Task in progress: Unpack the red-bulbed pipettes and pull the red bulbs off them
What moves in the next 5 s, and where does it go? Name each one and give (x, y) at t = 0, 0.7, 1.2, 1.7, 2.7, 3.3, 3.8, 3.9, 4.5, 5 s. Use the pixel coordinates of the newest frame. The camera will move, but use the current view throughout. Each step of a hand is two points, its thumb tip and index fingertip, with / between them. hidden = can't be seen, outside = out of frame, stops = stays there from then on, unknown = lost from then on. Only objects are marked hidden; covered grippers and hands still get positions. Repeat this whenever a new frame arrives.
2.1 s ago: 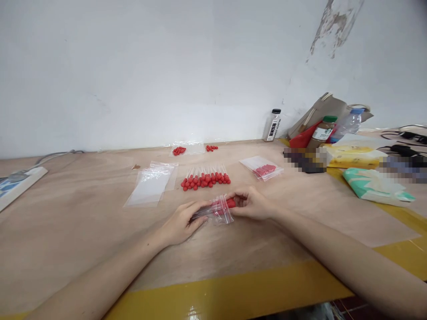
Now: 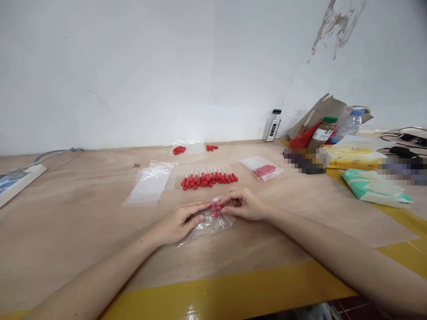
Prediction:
clear zip bag: (209, 220) (212, 214) (212, 217) (213, 219) (215, 221) (214, 220) (210, 221) (207, 223) (201, 228) (199, 231)
bunch of red-bulbed pipettes: (212, 210) (210, 210) (214, 211) (231, 198) (228, 175) (229, 174) hidden hidden hidden hidden
red-bulbed pipette: hidden hidden hidden (214, 217) (214, 217) (214, 217) (232, 202) (240, 192) (230, 171) (232, 173)
left hand: (204, 218)/(213, 204) (205, 220)/(212, 203) (205, 219)/(213, 205) (205, 220)/(212, 205) (205, 221)/(213, 207) (205, 221)/(213, 205) (201, 222)/(211, 206) (200, 224)/(209, 210) (201, 208)/(204, 203) (199, 214)/(192, 214)
right hand: (224, 210)/(220, 207) (223, 208)/(216, 203) (221, 220)/(220, 208) (240, 190)/(239, 187) (232, 181)/(227, 176) (234, 208)/(233, 206) (240, 204)/(242, 200) (248, 189)/(250, 185) (232, 170)/(227, 169) (256, 159)/(258, 159)

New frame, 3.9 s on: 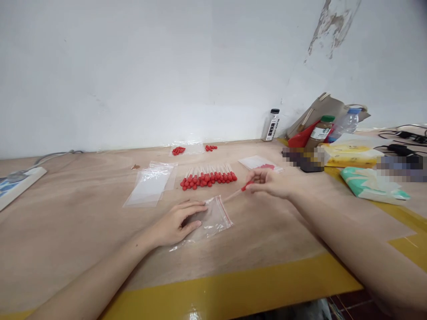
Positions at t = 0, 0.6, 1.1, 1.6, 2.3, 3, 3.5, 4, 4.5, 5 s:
clear zip bag: (207, 222) (200, 228) (199, 231) (147, 178) (151, 184) (144, 193) stops
clear zip bag: (259, 164) (259, 164) (259, 164) (259, 166) (253, 153) (208, 225) (204, 229) (203, 234) (202, 233) (199, 232)
red-bulbed pipette: (239, 191) (230, 171) (231, 173) hidden hidden hidden hidden hidden hidden hidden
left hand: (200, 223)/(208, 210) (200, 208)/(203, 203) (199, 214)/(192, 214) (144, 180)/(133, 177) (161, 181)/(155, 174) (210, 230)/(218, 209) (210, 213)/(220, 202) (220, 214)/(225, 213) (213, 208)/(219, 212) (212, 208)/(217, 209)
right hand: (247, 188)/(249, 185) (231, 169)/(226, 169) (255, 158)/(256, 158) (264, 167)/(272, 169) (260, 149)/(269, 149) (218, 217)/(223, 200) (217, 217)/(225, 200) (216, 218)/(227, 200) (222, 215)/(221, 215) (225, 212)/(219, 214)

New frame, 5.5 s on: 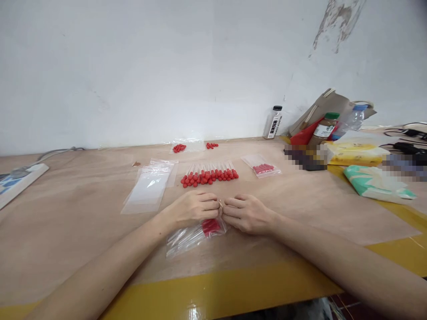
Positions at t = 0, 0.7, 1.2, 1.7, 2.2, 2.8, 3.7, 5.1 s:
clear zip bag: (198, 234) (206, 223) (210, 212) (211, 214) stops
bunch of red-bulbed pipettes: hidden hidden hidden (211, 215) (216, 215) (226, 212) (244, 163) (240, 170)
left hand: (215, 209)/(213, 216) (198, 239)/(202, 206) (206, 224)/(210, 202) (206, 225)/(212, 204) (207, 224)/(213, 205) (205, 225)/(212, 206) stops
right hand: (225, 216)/(227, 219) (217, 215)/(210, 209) (222, 219)/(222, 201) (224, 223)/(220, 212) (228, 220)/(224, 214) (236, 220)/(231, 210) (245, 167)/(245, 164) (240, 179)/(241, 168)

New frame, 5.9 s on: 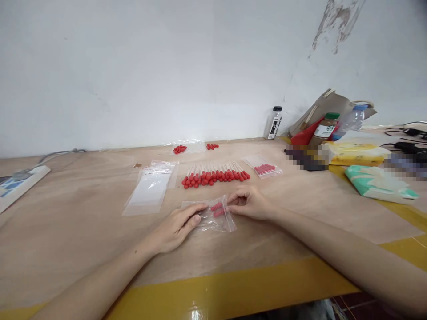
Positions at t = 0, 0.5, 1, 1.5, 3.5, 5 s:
clear zip bag: (212, 216) (212, 214) (212, 217) (214, 219) (141, 188) (144, 187)
clear zip bag: (262, 166) (262, 166) (262, 166) (262, 166) (266, 153) (207, 233)
bunch of red-bulbed pipettes: (211, 211) (213, 211) (221, 213) (255, 166) (242, 172) (242, 172)
left hand: (201, 220)/(209, 207) (204, 227)/(211, 206) (202, 224)/(212, 208) (204, 231)/(215, 220) (162, 193)/(161, 182) (220, 207)/(234, 204)
right hand: (228, 208)/(228, 206) (221, 218)/(219, 210) (227, 220)/(224, 213) (264, 162)/(259, 160) (275, 148)/(282, 148) (218, 213)/(224, 196)

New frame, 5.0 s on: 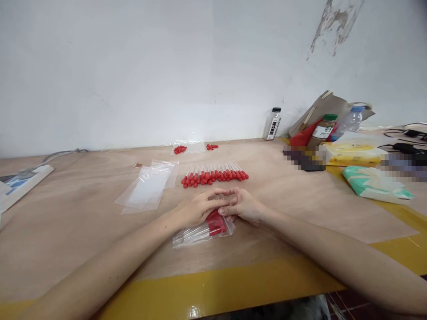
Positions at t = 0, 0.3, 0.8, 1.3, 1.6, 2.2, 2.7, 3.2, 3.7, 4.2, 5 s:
clear zip bag: (204, 230) (204, 229) (201, 228) (200, 228) (202, 233) (205, 211) (207, 216) stops
bunch of red-bulbed pipettes: hidden hidden hidden hidden hidden hidden (207, 217) (222, 213) (251, 176) (248, 166) (247, 171)
left hand: (218, 206)/(232, 203) (219, 207)/(223, 206) (213, 203)/(218, 206) (213, 203)/(216, 205) (213, 205)/(218, 206) (203, 224)/(208, 196) (205, 224)/(210, 202) stops
right hand: (217, 211)/(223, 195) (217, 211)/(226, 196) (224, 209)/(216, 212) (227, 213)/(228, 218) (228, 213)/(220, 218) (222, 215)/(212, 195) (220, 226)/(217, 217) (232, 217)/(230, 208) (261, 171)/(261, 167) (250, 170)/(251, 167) (247, 181)/(247, 167)

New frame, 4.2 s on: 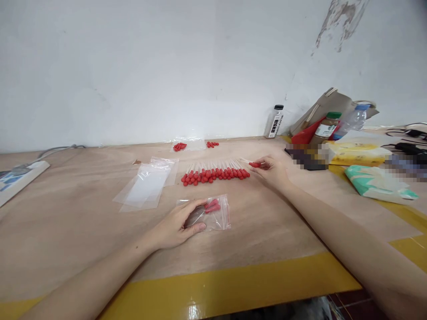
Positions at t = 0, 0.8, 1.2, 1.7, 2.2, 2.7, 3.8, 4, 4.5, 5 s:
clear zip bag: (209, 214) (209, 213) (209, 214) (208, 214) (208, 215) (209, 213) (208, 213) (208, 214) (201, 214) (163, 180)
bunch of red-bulbed pipettes: (207, 209) (207, 209) (207, 209) (207, 209) (209, 216) (226, 202) (249, 168) stops
left hand: (204, 225)/(210, 202) (203, 225)/(210, 202) (204, 224)/(209, 202) (206, 230)/(210, 201) (205, 225)/(208, 202) (201, 227)/(214, 213) (201, 229)/(212, 211) (200, 225)/(209, 207) (195, 204)/(197, 197) (153, 179)/(148, 180)
right hand: (251, 168)/(252, 165) (248, 179)/(248, 165) (249, 175)/(252, 164) (218, 209)/(217, 205) (218, 225)/(217, 213) (236, 190)/(233, 190) (250, 170)/(245, 168) (238, 184)/(233, 181) (225, 225)/(211, 211) (235, 208)/(226, 202)

